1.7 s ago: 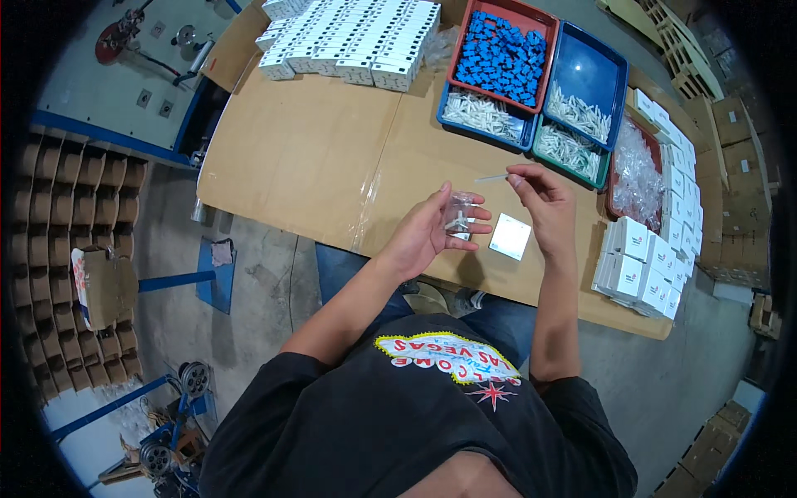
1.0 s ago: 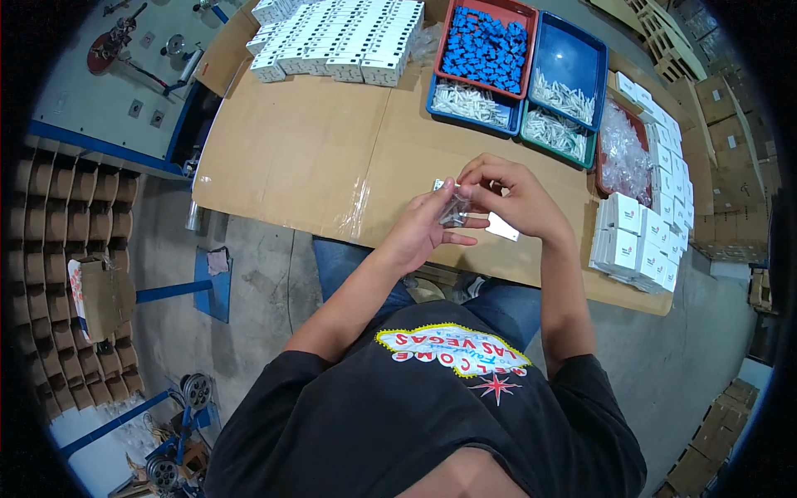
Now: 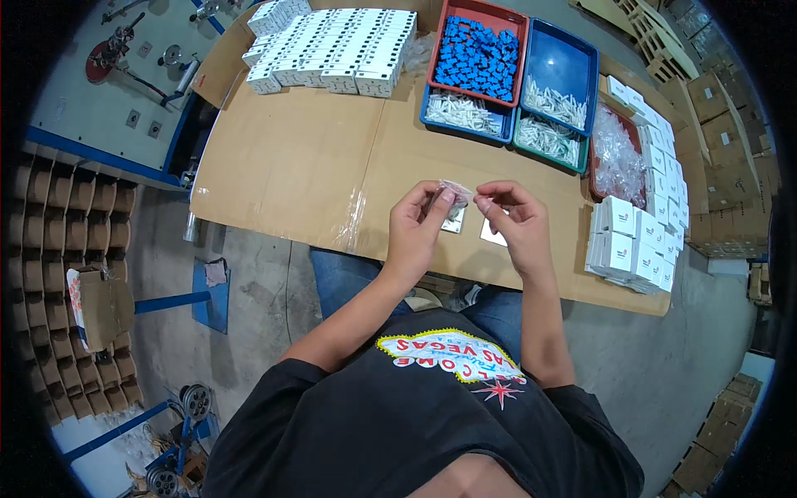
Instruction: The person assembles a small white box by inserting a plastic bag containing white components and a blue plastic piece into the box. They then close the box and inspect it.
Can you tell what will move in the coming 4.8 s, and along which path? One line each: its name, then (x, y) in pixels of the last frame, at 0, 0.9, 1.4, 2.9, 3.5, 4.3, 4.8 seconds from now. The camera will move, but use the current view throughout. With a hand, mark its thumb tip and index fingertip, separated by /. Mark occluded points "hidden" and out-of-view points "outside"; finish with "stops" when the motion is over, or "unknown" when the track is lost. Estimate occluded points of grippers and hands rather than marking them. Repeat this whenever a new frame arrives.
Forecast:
small clear plastic bag of white components: (457, 197) (456, 204) (458, 213) (454, 220) (460, 203) (446, 210) (442, 215)
left hand: (449, 194)/(454, 193) (445, 193)/(451, 192) (449, 199)/(455, 197) (451, 204)/(452, 202) (439, 200)/(441, 190) (442, 214)/(441, 210) (433, 216)/(433, 208)
right hand: (479, 203)/(480, 190) (472, 198)/(470, 194) (471, 205)/(468, 199) (461, 213)/(461, 209) (483, 197)/(476, 195) (456, 213)/(457, 207) (454, 220)/(453, 216)

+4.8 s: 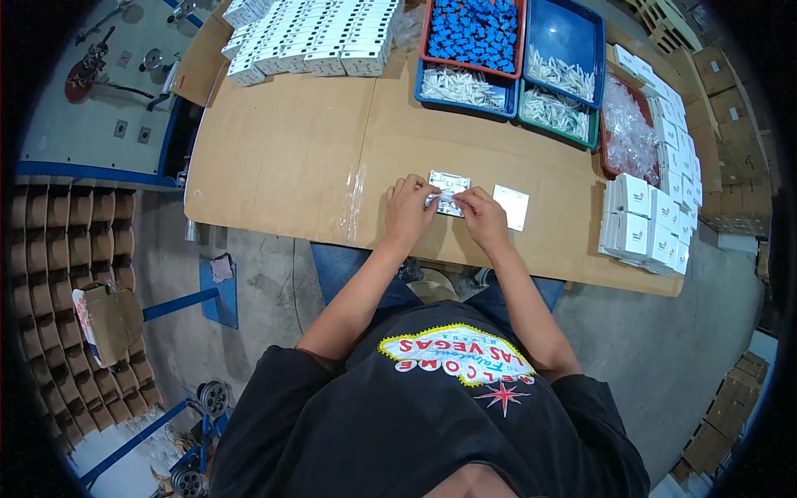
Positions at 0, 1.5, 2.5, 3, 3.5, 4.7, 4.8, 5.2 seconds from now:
small blue plastic piece: hidden hidden hidden hidden (513, 21) (489, 52) (485, 69) (511, 111)
left hand: (436, 200)/(436, 191) (442, 201)/(437, 193) (441, 219)/(430, 183) (448, 219)/(434, 174) (452, 221)/(436, 176) (454, 219)/(437, 172) stops
right hand: (459, 202)/(458, 198) (459, 208)/(459, 203) (470, 206)/(469, 199) (475, 181)/(476, 177) (509, 21)/(508, 17) (503, 57)/(491, 39) (502, 75)/(487, 53) (534, 122)/(506, 95)

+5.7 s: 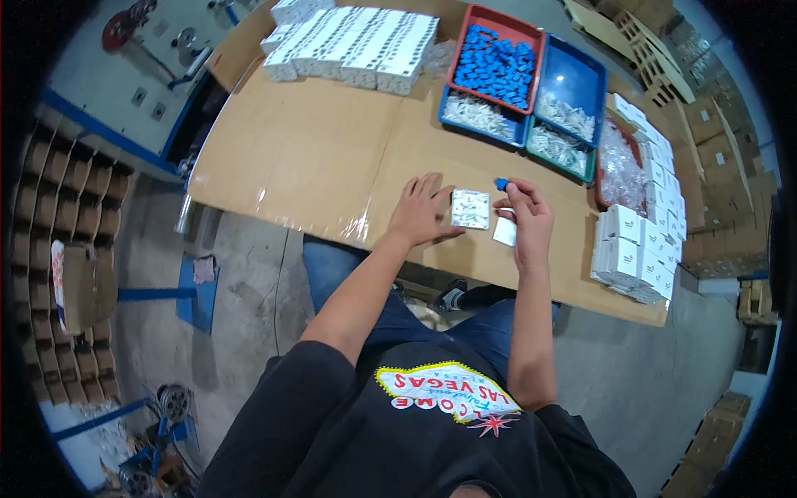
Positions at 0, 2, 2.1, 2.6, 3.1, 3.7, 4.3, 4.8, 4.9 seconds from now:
small clear plastic bag of white components: (470, 212) (470, 212) (470, 212) (470, 212) (456, 220) (463, 251) hidden hidden hidden
white square box base: (470, 209) (464, 208) (465, 206) (470, 208) (453, 216) (464, 250) (457, 257) stops
white square box lid with logo: (506, 229) (506, 229) (506, 229) (513, 228) (525, 242) (535, 262) (479, 264) stops
small blue plastic piece: (502, 184) (459, 196) (459, 195) (458, 195) (454, 196) (482, 237) hidden hidden hidden
left hand: (463, 230)/(452, 185) (459, 230)/(453, 189) (457, 230)/(453, 189) (461, 230)/(450, 187) (444, 197)/(456, 191) (440, 217)/(485, 224) (454, 230)/(484, 240) (458, 231)/(485, 240) (460, 231)/(486, 241)
right hand: (514, 188)/(509, 181) (459, 210)/(462, 198) (458, 210)/(461, 197) (514, 239)/(534, 240) (538, 238)/(546, 232) (564, 258)/(537, 228) (459, 289)/(474, 241) (455, 299)/(473, 246) (457, 299)/(475, 248)

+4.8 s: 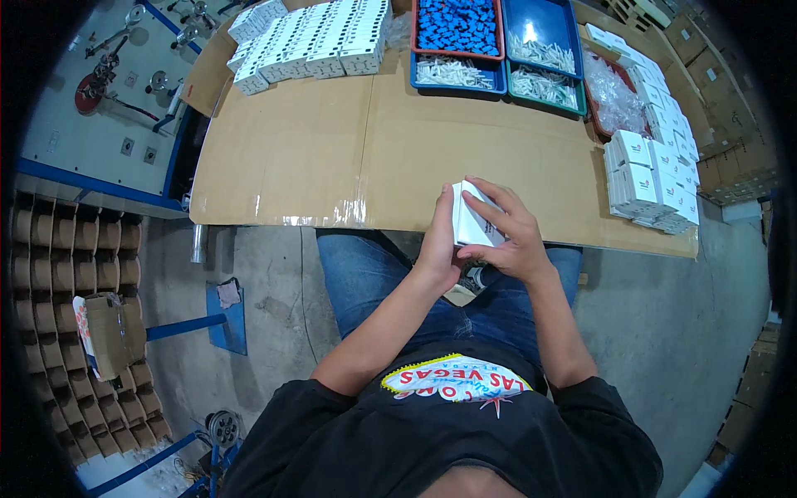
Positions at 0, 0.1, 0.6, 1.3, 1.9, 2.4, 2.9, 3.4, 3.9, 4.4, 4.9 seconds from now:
small clear plastic bag of white components: hidden hidden hidden hidden (468, 218) (464, 218) (459, 222) (459, 230) (460, 237) (464, 236) (455, 240)
white square box base: (460, 215) (461, 216) (467, 220) (461, 217) (471, 228) (466, 227) (463, 230) (465, 235) (465, 242) (469, 244) (463, 247)
white square box lid with logo: (477, 215) (479, 216) (484, 223) (470, 215) (479, 180) (463, 193) (453, 205) (450, 212) (449, 221) (459, 221) (452, 229)
left hand: (448, 184)/(481, 190) (450, 184)/(483, 191) (455, 190)/(487, 197) (431, 187)/(475, 198) (429, 189)/(490, 206) (423, 191)/(482, 200) (427, 191)/(478, 198) (433, 200)/(477, 207) (436, 209)/(478, 216) (442, 217)/(483, 225) (439, 217)/(474, 222)
right hand: (462, 258)/(466, 196) (464, 258)/(468, 197) (469, 255)/(473, 202) (470, 257)/(470, 197) (487, 201)/(476, 177) (476, 201)/(464, 192) (466, 212)/(456, 199) (462, 216)/(456, 214) (461, 225)/(453, 223) (468, 223)/(464, 237) (462, 235)/(453, 231)

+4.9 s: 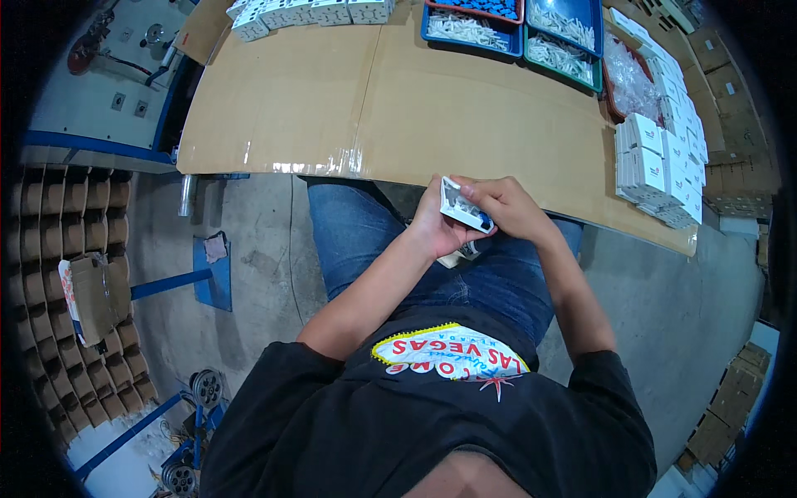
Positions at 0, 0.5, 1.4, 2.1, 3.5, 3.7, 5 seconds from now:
white square box base: (463, 207) (455, 207) (474, 166) (478, 163) (485, 152) (487, 155) (486, 161)
white square box lid with logo: (455, 184) (460, 200) (478, 165) (484, 172) (482, 165) (485, 167) (485, 173)
left hand: (440, 173)/(477, 182) (432, 168)/(474, 179) (473, 159)/(487, 151) (484, 188)/(491, 136) (470, 163)/(470, 132) (467, 163)/(468, 135) (473, 175)/(470, 135)
right hand: (465, 192)/(455, 188) (462, 206)/(451, 179) (476, 209)/(499, 131) (492, 179)/(497, 144) (496, 182)/(505, 153) (495, 180)/(505, 151) (503, 180)/(508, 155)

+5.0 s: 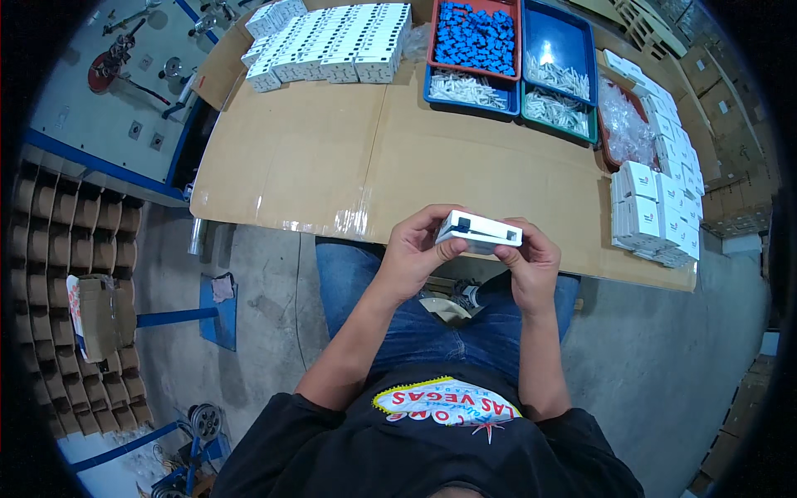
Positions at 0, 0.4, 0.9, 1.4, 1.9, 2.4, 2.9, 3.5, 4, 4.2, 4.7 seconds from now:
white square box base: (479, 232) (477, 225) (477, 234) (482, 238) (482, 232) (480, 239) (473, 236) (448, 234) (448, 233) (463, 245) (438, 229)
white square box lid with logo: (478, 243) (481, 236) (479, 243) (482, 251) (488, 244) (486, 247) (474, 246) (456, 248) (453, 245) (465, 254) (441, 233)
left hand: (466, 246)/(465, 206) (470, 238)/(471, 204) (481, 251)/(487, 215) (463, 252)/(471, 216) (474, 257)/(474, 209) (482, 258)/(486, 221) (459, 238)/(464, 211) (451, 239)/(458, 215) (468, 254)/(471, 219) (479, 262)/(483, 230) (434, 212)/(460, 202)
right hand: (495, 249)/(500, 224) (499, 230)/(503, 199) (485, 241)/(496, 201) (493, 258)/(492, 227) (514, 245)/(499, 220) (491, 248)/(501, 214) (490, 241)/(496, 217) (472, 261)/(477, 253) (488, 249)/(499, 202) (488, 251)/(488, 216) (468, 267)/(483, 202)

